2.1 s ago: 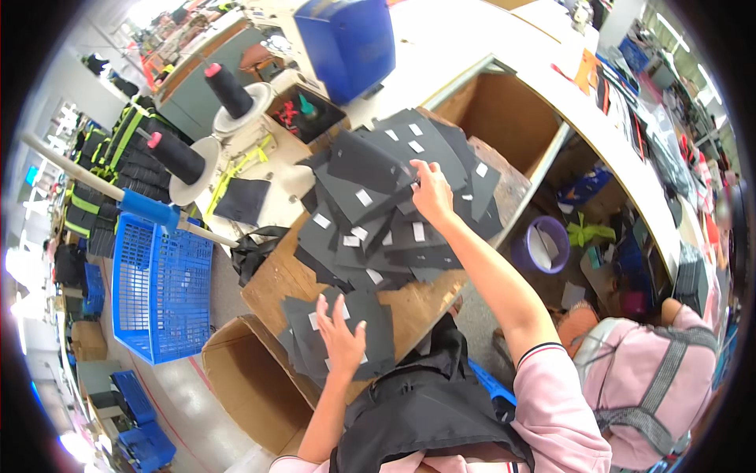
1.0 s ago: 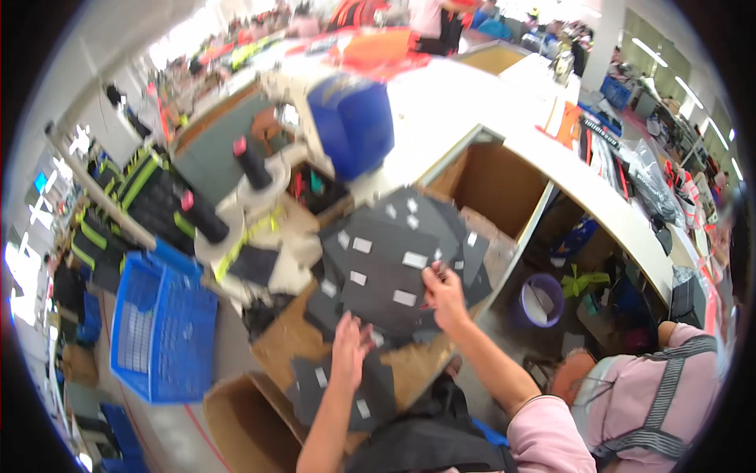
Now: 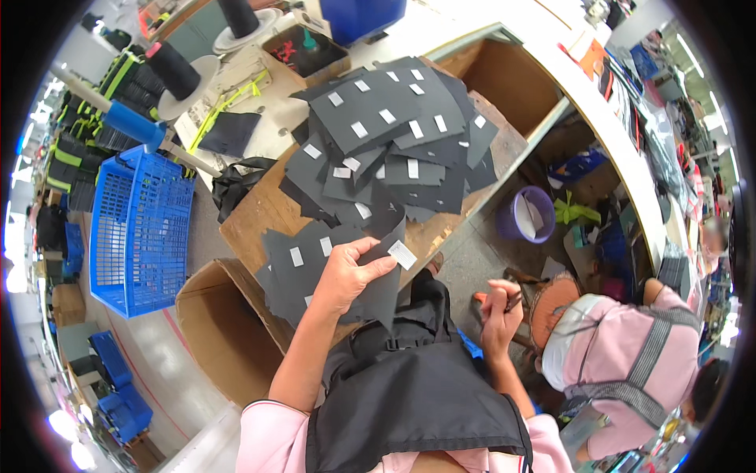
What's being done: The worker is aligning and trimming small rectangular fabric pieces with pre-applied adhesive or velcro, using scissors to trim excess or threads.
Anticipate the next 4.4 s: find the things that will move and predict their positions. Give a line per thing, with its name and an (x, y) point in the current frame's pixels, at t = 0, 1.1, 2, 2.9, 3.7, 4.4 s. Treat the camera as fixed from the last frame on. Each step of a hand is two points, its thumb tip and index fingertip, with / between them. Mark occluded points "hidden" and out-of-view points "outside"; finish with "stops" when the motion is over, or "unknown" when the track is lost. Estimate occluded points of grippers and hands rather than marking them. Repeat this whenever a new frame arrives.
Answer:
small thread snips: (512, 302) (449, 280) (457, 300) (477, 290) (443, 252) (432, 273)
gray fabric panel with velcro patches: (378, 266) (390, 310) (411, 306) (398, 295) (407, 286) (396, 298)
left hand: (393, 262)/(392, 251) (407, 301)/(408, 293) (423, 290)/(425, 290) (403, 268)/(406, 270) (398, 267)/(397, 255) (397, 278)/(403, 266)
right hand: (496, 290)/(490, 286) (445, 293)/(442, 259) (458, 307)/(463, 286) (463, 291)/(469, 274) (422, 260)/(419, 249) (434, 285)/(439, 266)

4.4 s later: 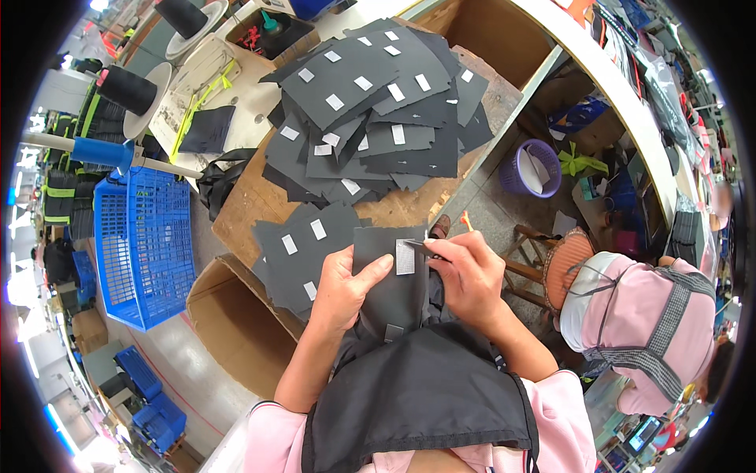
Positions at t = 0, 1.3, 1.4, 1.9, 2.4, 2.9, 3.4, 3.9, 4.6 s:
small thread snips: (428, 251) (426, 258) (433, 256) (439, 245) (440, 239) (432, 269) (428, 263) (434, 264) (437, 148)
gray fabric panel with velcro patches: (391, 281) (389, 284) (387, 284) (386, 290) (402, 291) (399, 286) (399, 293) (398, 293) (331, 243)
left hand: (389, 260)/(395, 244) (389, 268)/(396, 254) (388, 268)/(394, 256) (389, 267)/(396, 259) (399, 257)/(403, 252) (396, 262)/(403, 258) (398, 265)/(402, 263) (395, 262)/(401, 264) (307, 250)/(269, 217)
right hand: (432, 262)/(434, 243) (429, 271)/(429, 250) (434, 266)/(436, 246) (430, 263)/(424, 238) (427, 255)/(429, 252) (427, 278)/(433, 254) (434, 274)/(435, 256) (438, 272)/(440, 251) (421, 147)/(429, 137)

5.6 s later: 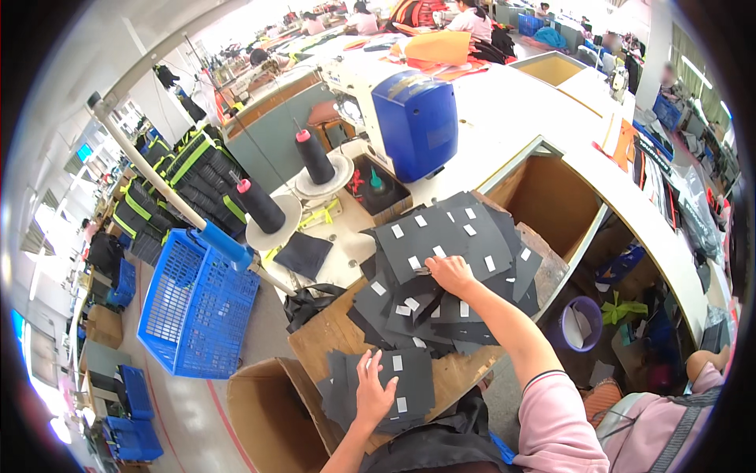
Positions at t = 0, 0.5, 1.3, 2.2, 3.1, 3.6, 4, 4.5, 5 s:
small thread snips: (423, 271) (414, 267) (463, 364) (466, 406) (474, 411) (488, 399) (481, 400) (446, 416) (443, 419)
gray fabric panel with velcro patches: (419, 241) (418, 240) (430, 394) (428, 420) (426, 425) (422, 429) (406, 428) (399, 431) (401, 432)
left hand: (396, 380)/(379, 354) (402, 368)/(388, 341) (440, 372)/(442, 365) (436, 388)/(438, 397) (440, 397)/(439, 407) (424, 413)/(431, 395) (415, 401)/(418, 403) stops
right hand: (433, 270)/(434, 267) (423, 268)/(425, 267) (457, 367)/(460, 354) (460, 412)/(466, 398) (471, 414)/(474, 402) (469, 410)/(480, 401) (466, 404)/(477, 387) (445, 422)/(446, 407) (444, 423)/(448, 410)

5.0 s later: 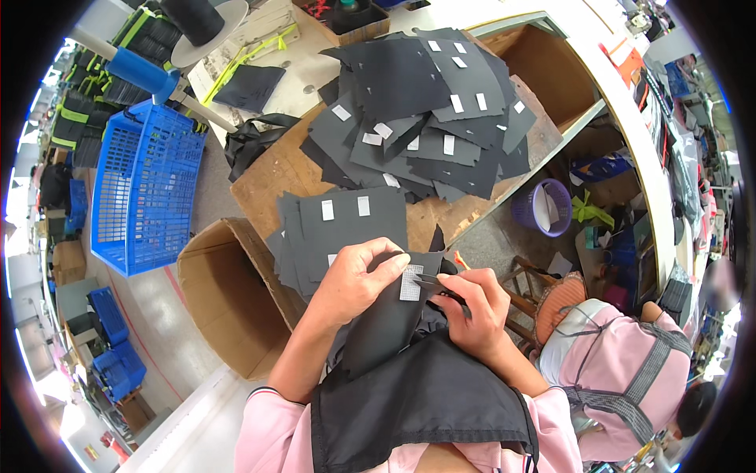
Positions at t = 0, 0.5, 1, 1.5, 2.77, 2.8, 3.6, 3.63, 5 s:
small thread snips: (437, 286) (432, 281) (436, 281) (473, 264) (490, 237) (492, 244) (458, 253) (459, 249) (466, 273)
gray fabric panel with velcro patches: (390, 307) (395, 308) (396, 306) (405, 281) (445, 271) (441, 270) (447, 266) (446, 266) (449, 278)
left hand: (404, 258)/(403, 268) (403, 257)/(403, 262) (403, 260)/(402, 267) (395, 235)/(397, 243) (422, 252)/(416, 245) (423, 252)/(416, 247) (428, 257)/(415, 253) (429, 257)/(417, 252) (436, 277)/(429, 265)
right hand: (436, 291)/(445, 273) (433, 289)/(441, 273) (432, 288)/(444, 271) (457, 263)/(468, 248) (476, 250)/(485, 226) (478, 249)/(494, 223) (447, 261)/(455, 238) (448, 262)/(458, 237) (462, 280)/(471, 262)

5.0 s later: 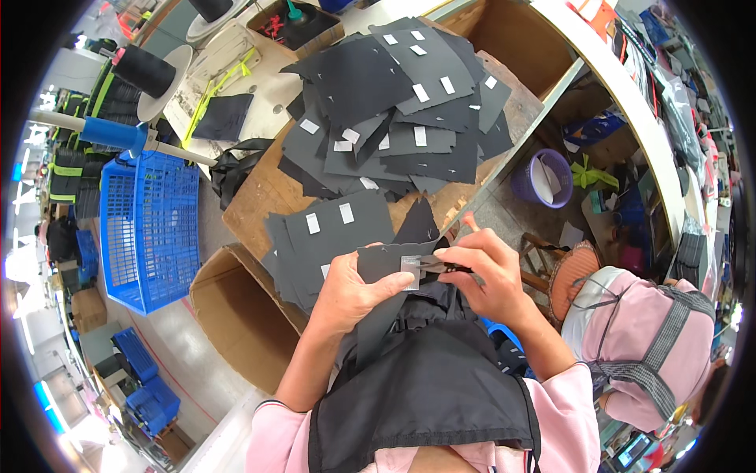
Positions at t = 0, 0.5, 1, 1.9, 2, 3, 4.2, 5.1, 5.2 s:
small thread snips: (443, 267) (459, 247) (442, 269) (463, 182) (459, 153) (474, 217) (451, 263) (438, 262) (437, 261)
gray fabric panel with velcro patches: (390, 284) (426, 284) (415, 274) (340, 241) (332, 238) stops
gray fabric panel with velcro patches: (425, 63) (425, 63) (425, 63) (425, 63) (425, 63) (430, 258) (397, 280) stops
left hand: (411, 276)/(404, 264) (394, 248)/(392, 228) (394, 246)/(396, 260) (317, 241)/(279, 216) (316, 245)/(279, 216) (415, 235)/(415, 211) (406, 254)/(407, 248) (405, 262)/(408, 252) (405, 263)/(408, 253)
right hand: (443, 275)/(444, 255) (446, 258)/(445, 241) (439, 276)/(446, 254) (447, 186)/(455, 173) (446, 156)/(456, 146) (459, 240)/(470, 228) (450, 267)/(454, 249) (448, 272)/(449, 254) (446, 273)/(448, 256)

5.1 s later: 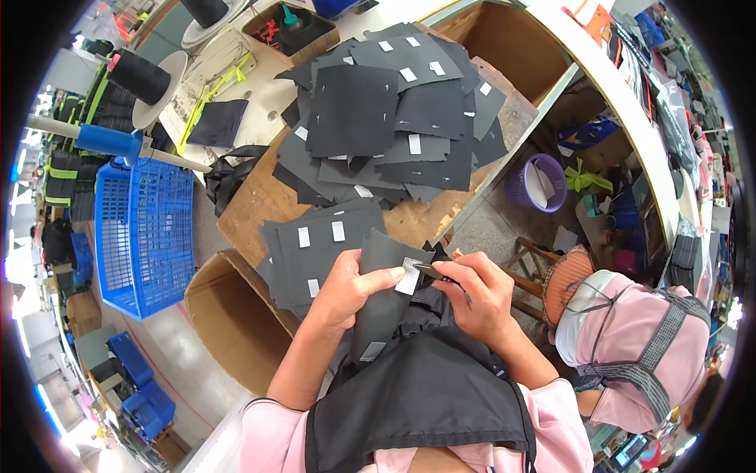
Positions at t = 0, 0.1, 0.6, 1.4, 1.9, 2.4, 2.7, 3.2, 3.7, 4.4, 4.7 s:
small thread snips: (432, 272) (431, 271) (446, 258) (437, 279) (447, 283) (428, 279) (454, 258) (467, 237) (442, 249) (433, 275) (443, 280)
gray fabric panel with velcro patches: (387, 293) (387, 293) (393, 285) (406, 294) (407, 295) (408, 296) (400, 275) (385, 221) (397, 287) (394, 282) (390, 287)
left hand: (400, 273)/(403, 262) (400, 273)/(402, 263) (400, 278)/(402, 268) (401, 260)/(402, 264) (401, 265)/(400, 269) (406, 268)/(404, 271) (383, 243)/(378, 238) (320, 244)/(316, 219) (410, 275)/(412, 261) (409, 272)/(398, 232) (407, 273)/(393, 227)
right hand: (442, 282)/(443, 264) (440, 282)/(442, 266) (441, 265)/(442, 242) (436, 287)/(442, 266) (447, 290)/(450, 271) (442, 290)/(440, 274) (444, 272)/(449, 256) (446, 238)/(453, 246) (437, 259)/(442, 239) (438, 287)/(444, 270) (438, 284)/(446, 268)

